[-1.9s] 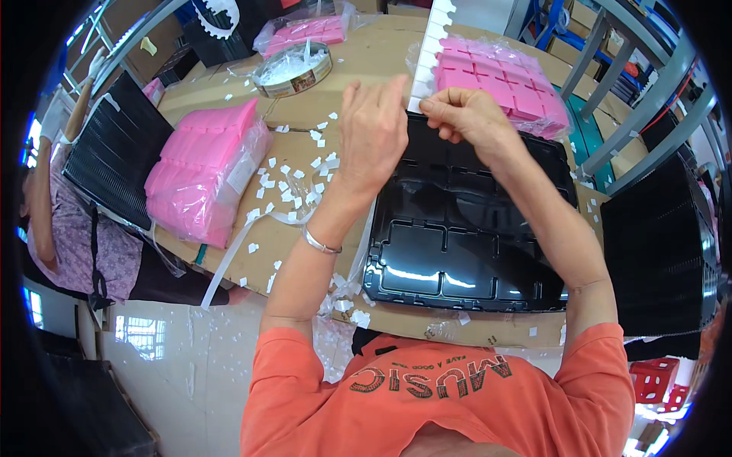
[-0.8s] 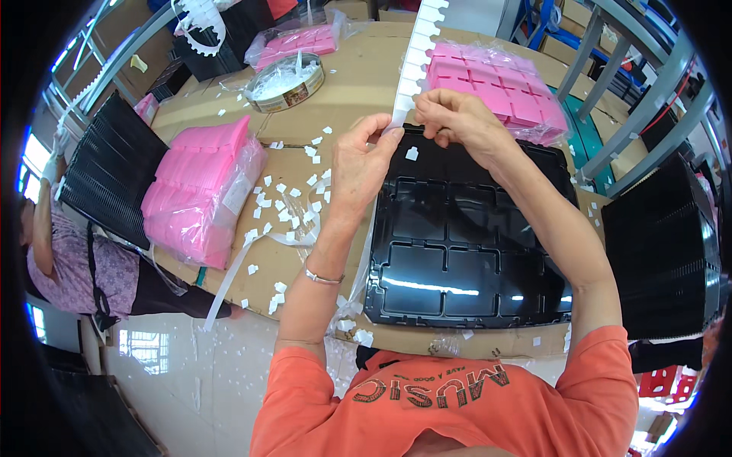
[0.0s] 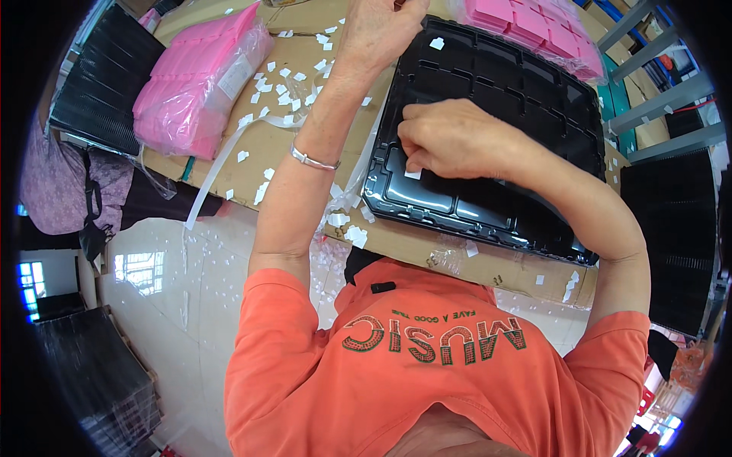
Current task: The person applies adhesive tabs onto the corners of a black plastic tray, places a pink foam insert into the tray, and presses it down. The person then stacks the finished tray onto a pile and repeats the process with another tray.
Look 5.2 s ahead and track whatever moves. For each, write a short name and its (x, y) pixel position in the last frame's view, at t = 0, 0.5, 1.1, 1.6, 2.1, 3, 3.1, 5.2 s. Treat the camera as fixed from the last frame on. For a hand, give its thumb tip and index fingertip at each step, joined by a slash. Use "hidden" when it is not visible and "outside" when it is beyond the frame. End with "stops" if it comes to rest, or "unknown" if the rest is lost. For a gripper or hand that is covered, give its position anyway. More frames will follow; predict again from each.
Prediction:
white adhesive tab: hidden outside (600, 102) (589, 112) stops
white adhesive tab: hidden hidden hidden hidden outside (575, 222) stops
left hand: outside (433, 25)/(438, 18) (403, 12)/outside (415, 20)/(419, 7) (414, 22)/(416, 4) (349, 55)/(340, 30) (347, 70)/(338, 43) (380, 170)/(383, 161)
right hand: (416, 171)/(420, 152) outside (599, 99)/(597, 94) (571, 89)/(572, 79) outside (581, 216)/(591, 206) (583, 215)/(594, 204) (582, 225)/(587, 220)

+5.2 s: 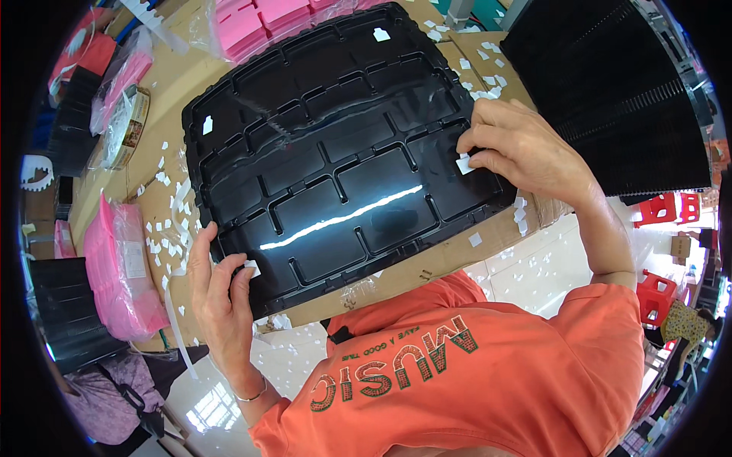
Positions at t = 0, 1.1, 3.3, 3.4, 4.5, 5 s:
left hand: (243, 272)/(238, 266) (184, 290)/(183, 284) (222, 115)/(224, 111) (223, 114)/(225, 111) (213, 112)/(213, 112) (143, 180)/(141, 170)
right hand: (477, 157)/(480, 147) (547, 107)/(534, 91) (398, 30)/(398, 25) (396, 30)/(397, 25) (392, 23)/(397, 26) (502, 28)/(487, 16)

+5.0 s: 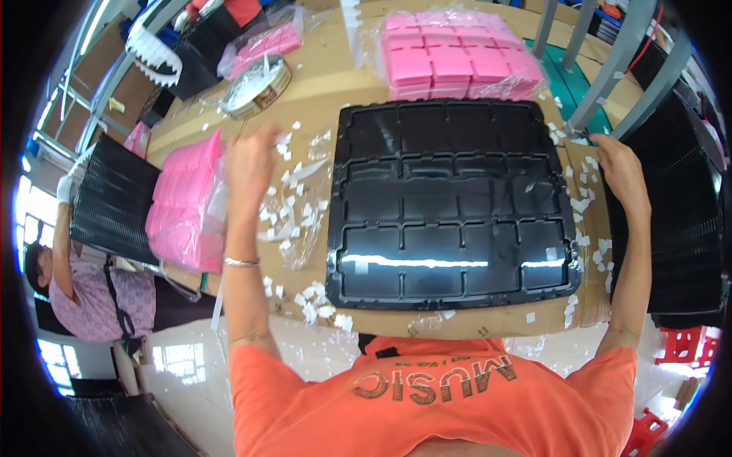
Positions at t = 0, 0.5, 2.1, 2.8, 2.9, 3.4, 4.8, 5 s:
pink foam insert: hidden (453, 49) (459, 53) (460, 174) (459, 179) (457, 196) stops
left hand: (272, 143)/(274, 135) (414, 84)/(406, 67) (377, 67)/(389, 57) (353, 246)/(358, 240) (353, 257)/(360, 253) (353, 283)/(365, 279) (377, 302)/(353, 259) (373, 185)/(356, 156)
right hand: (602, 150)/(595, 136) (506, 72)/(505, 57) (540, 72)/(534, 61) (563, 232)/(559, 223) (565, 242)/(560, 233) (566, 262)/(562, 252) (577, 249)/(569, 241) (548, 165)/(548, 143)

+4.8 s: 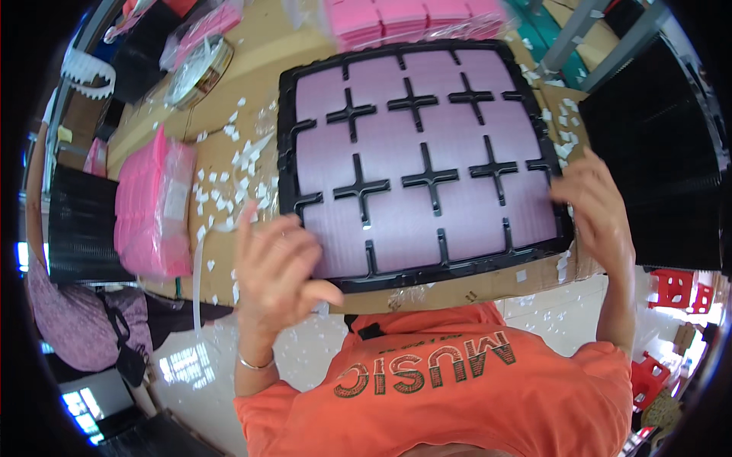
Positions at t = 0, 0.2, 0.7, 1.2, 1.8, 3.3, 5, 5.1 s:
white adhesive tab strip: (293, 9) (293, 9) (293, 9) (293, 9) (293, 9) (293, 9) outside outside
black plastic tray: (421, 158) (421, 158) (421, 158) (421, 158) (416, 155) (699, 142) hidden hidden
left hand: (345, 288)/(312, 241) (320, 153)/(300, 122) (316, 123)/(305, 105) (326, 104)/(314, 89) (266, 147)/(272, 164) unknown
right hand: (570, 204)/(561, 196) (530, 110)/(527, 85) (505, 84)/(507, 63) (500, 87)/(494, 66) (534, 100)/(530, 113) unknown

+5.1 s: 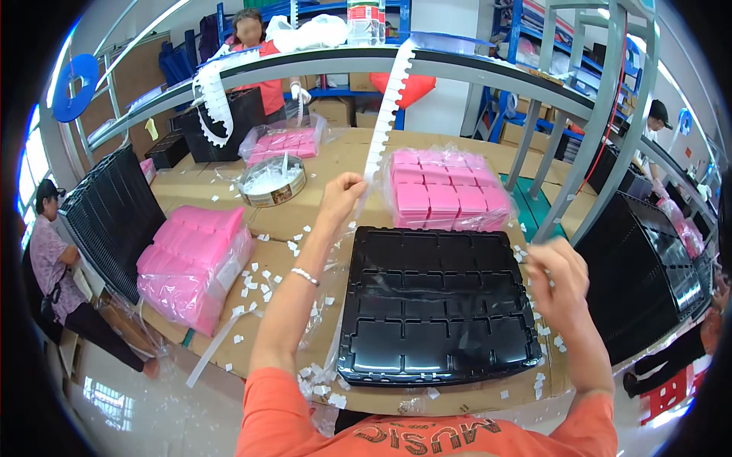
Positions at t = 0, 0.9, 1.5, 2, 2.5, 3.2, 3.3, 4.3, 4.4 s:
white adhesive tab strip: (388, 109) (388, 143) (358, 160) (373, 137) (377, 147) (360, 160) (358, 162) (380, 135) (381, 136)
white adhesive tab: hidden (382, 172) (376, 247) stops
white adhesive tab: hidden hidden hidden hidden (375, 157) (370, 345) stops
left hand: (365, 183)/(364, 181) (382, 187)/(379, 185) (356, 171)/(357, 166) (366, 171)/(369, 174) (364, 171)/(362, 165) (360, 149)/(364, 151) (360, 173)/(362, 169) (366, 179)/(377, 172) (367, 179)/(377, 172)
right hand: (532, 267)/(539, 253) (387, 168)/(389, 179) (378, 244)/(382, 239) (380, 189)/(380, 187) (384, 152)/(383, 165) (372, 326)/(371, 314) (375, 262)/(374, 252) (419, 176)/(403, 154) (416, 179)/(399, 157)

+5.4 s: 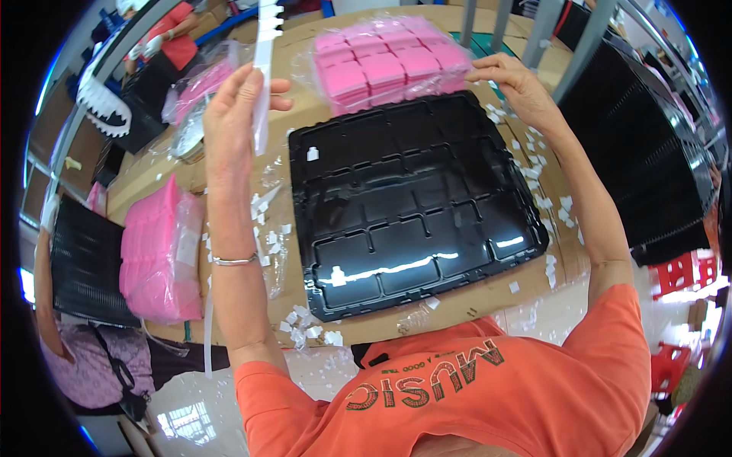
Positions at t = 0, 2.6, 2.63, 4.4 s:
white adhesive tab strip: (267, 40) (287, 6) stops
left hand: (260, 78)/(267, 67) (285, 64)/(271, 53) (291, 56)/(279, 47) (243, 159)/(235, 140)
right hand: (501, 87)/(469, 80) (429, 81)/(419, 66) (416, 70)/(406, 55) (511, 211)/(512, 192)

